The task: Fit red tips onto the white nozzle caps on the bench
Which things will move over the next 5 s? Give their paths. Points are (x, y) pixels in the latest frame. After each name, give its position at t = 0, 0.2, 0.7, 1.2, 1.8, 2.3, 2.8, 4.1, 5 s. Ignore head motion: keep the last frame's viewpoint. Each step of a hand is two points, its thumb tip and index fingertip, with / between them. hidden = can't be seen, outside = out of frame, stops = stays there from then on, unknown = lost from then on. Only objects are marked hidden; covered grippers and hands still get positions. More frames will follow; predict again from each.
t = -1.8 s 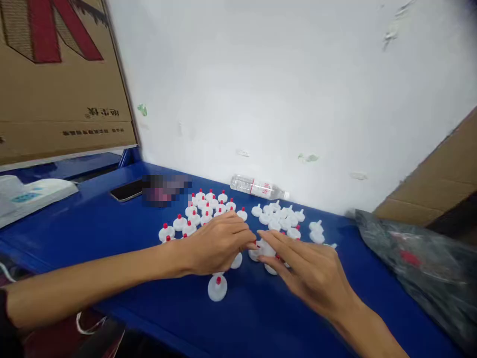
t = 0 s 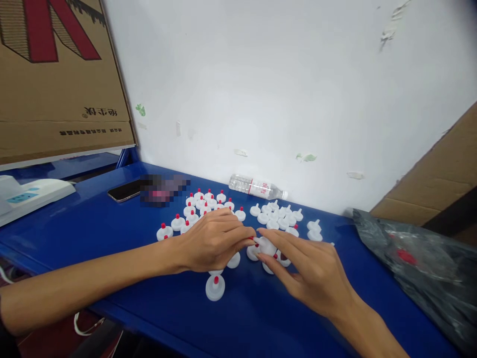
white nozzle cap: (266, 246) (267, 244) (264, 247) (262, 244) (300, 221) (310, 225) (307, 248) stops
white nozzle cap: (327, 247) (327, 247) (327, 247) (327, 247) (327, 247) (327, 247) hidden (301, 227) (269, 241)
small red tip: hidden hidden (254, 240) (273, 228) (292, 217) (311, 216) hidden hidden hidden
left hand: (252, 241)/(255, 240) (252, 240)/(255, 237) (253, 242)/(251, 246) (245, 237)/(248, 251) (241, 227)/(241, 228) (239, 239)/(243, 239) (234, 239)/(243, 247) (239, 230)/(248, 230) (245, 235)/(259, 239)
right hand: (266, 249)/(263, 232) (268, 247)/(264, 232) (264, 249)/(259, 232) (264, 243)/(258, 229) (295, 223)/(295, 211) (309, 219)/(314, 220) (305, 228)/(314, 240) (293, 227)/(296, 219) (267, 248)/(265, 236)

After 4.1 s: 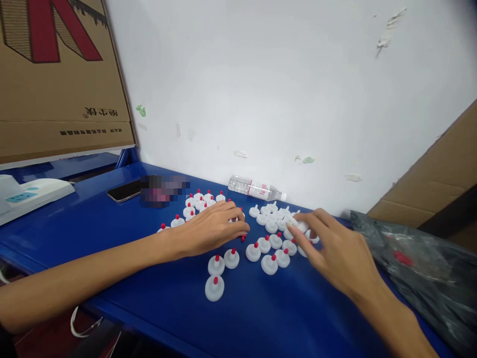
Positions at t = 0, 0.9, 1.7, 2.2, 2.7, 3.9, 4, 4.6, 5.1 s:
white nozzle cap: (300, 228) (269, 242) (265, 249) (261, 251) (315, 216) (321, 248) stops
white nozzle cap: (312, 236) (312, 236) (312, 236) (312, 236) hidden hidden hidden (302, 226) (275, 236)
small red tip: hidden hidden (254, 239) (254, 241) (301, 213) hidden hidden hidden hidden
left hand: (238, 230)/(247, 231) (245, 236)/(258, 239) (255, 239)/(255, 238) (252, 241)/(251, 249) (241, 233)/(245, 235) (235, 240)/(244, 243) (236, 240)/(245, 242) (240, 241)/(240, 242) (249, 236)/(262, 229)
right hand: (292, 228)/(295, 220) (266, 248)/(264, 236) (259, 255)/(261, 242) (256, 256)/(258, 246) (308, 219)/(310, 213) (309, 227)/(307, 234) (310, 221)/(309, 226) (294, 224)/(287, 220) (270, 246)/(268, 223)

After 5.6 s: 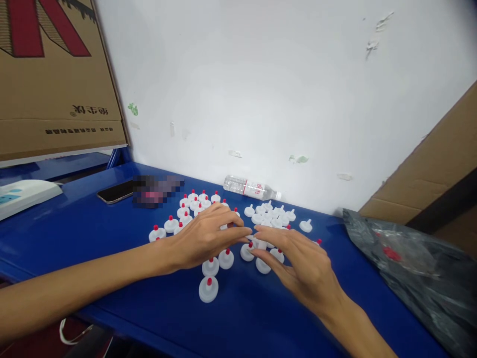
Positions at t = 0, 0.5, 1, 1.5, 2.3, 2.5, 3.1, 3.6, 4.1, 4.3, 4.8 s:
white nozzle cap: (260, 241) (260, 240) (259, 240) (275, 236) (296, 231) stops
white nozzle cap: (306, 226) (306, 226) (306, 226) (306, 226) (306, 226) (304, 222) (301, 212) (266, 229) (256, 236) stops
small red tip: hidden (245, 235) (246, 235) (267, 231) (300, 224) stops
left hand: (238, 232)/(252, 233) (247, 237)/(239, 241) (249, 238)/(242, 239) (237, 236)/(240, 232) (234, 242)/(242, 239) (235, 244)/(236, 246) (236, 234)/(238, 236) (238, 227)/(249, 226) (243, 232)/(249, 227) (244, 234)/(244, 234) (246, 236)/(249, 235)
right hand: (259, 250)/(255, 238) (262, 247)/(260, 254) (256, 248)/(253, 247) (303, 214)/(299, 222) (305, 217)/(301, 213) (300, 222)/(298, 221) (300, 218)/(291, 205) (271, 238)/(264, 223) (260, 246)/(253, 236) (262, 245)/(254, 239) (263, 247)/(251, 240)

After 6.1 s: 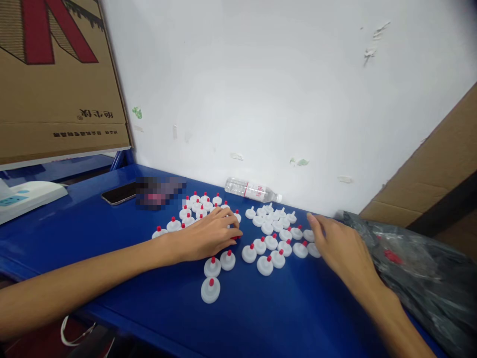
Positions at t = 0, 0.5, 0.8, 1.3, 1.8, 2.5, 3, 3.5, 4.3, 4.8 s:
white nozzle cap: (284, 223) (284, 223) (285, 223) (285, 223) (263, 235) (260, 238) (257, 242) (256, 233) (279, 226) (279, 226)
left hand: (235, 241)/(240, 238) (235, 243)/(236, 244) (236, 243)/(236, 244) (237, 233)/(238, 236) (240, 229)/(255, 228) (241, 231)/(255, 232) (242, 235)/(244, 239) (243, 228)/(249, 224) (234, 242)/(237, 238) (231, 239)/(234, 240)
right hand: (311, 218)/(311, 225) (280, 230)/(273, 219) (280, 230)/(274, 224) (286, 226)/(286, 219) (264, 243)/(258, 220) (261, 247)/(256, 227) (256, 251)/(254, 246) (264, 238)/(249, 239) (283, 223)/(278, 230) (286, 223)/(277, 224)

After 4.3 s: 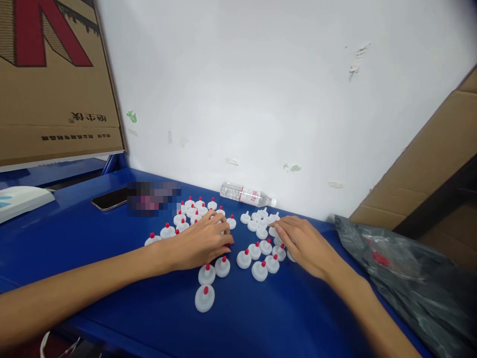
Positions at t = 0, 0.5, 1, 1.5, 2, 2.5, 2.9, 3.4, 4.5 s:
white nozzle cap: hidden hidden (279, 227) (286, 223) (259, 236) (252, 241) (249, 241) (249, 241) (247, 246)
left hand: (229, 248)/(231, 244) (226, 245)/(229, 246) (227, 247)/(228, 247) (231, 241)/(236, 240) (227, 232)/(243, 231) (232, 238)/(244, 238) (234, 240)/(245, 238) (234, 241)/(243, 240) (238, 245)/(235, 238)
right hand: (277, 228)/(272, 235) (279, 228)/(271, 229) (286, 220)/(282, 226) (282, 220)/(280, 221) (254, 243)/(250, 223) (248, 250)/(244, 233) (245, 251)/(241, 232) (246, 249)/(241, 233) (240, 252)/(239, 238)

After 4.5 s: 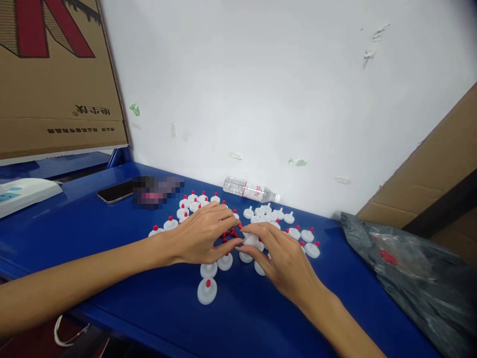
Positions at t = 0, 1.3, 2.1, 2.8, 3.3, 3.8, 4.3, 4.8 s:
white nozzle cap: (250, 240) (248, 245) (248, 245) (252, 240) (249, 242) (248, 243) (261, 228) (306, 209)
small red tip: (241, 228) (245, 228) (243, 229) (249, 226) (247, 227) (246, 229) (260, 216) hidden
left hand: (241, 239)/(238, 232) (245, 252)/(243, 230) (244, 253)/(244, 234) (243, 243)/(248, 214) (243, 244)/(253, 217) (243, 248)/(251, 219) (238, 228)/(253, 211) (228, 236)/(238, 234)
right hand: (243, 246)/(242, 232) (239, 255)/(243, 220) (239, 258)/(239, 216) (244, 249)/(246, 219) (242, 249)/(242, 222) (239, 248)/(240, 223) (254, 233)/(253, 212) (302, 207)/(298, 204)

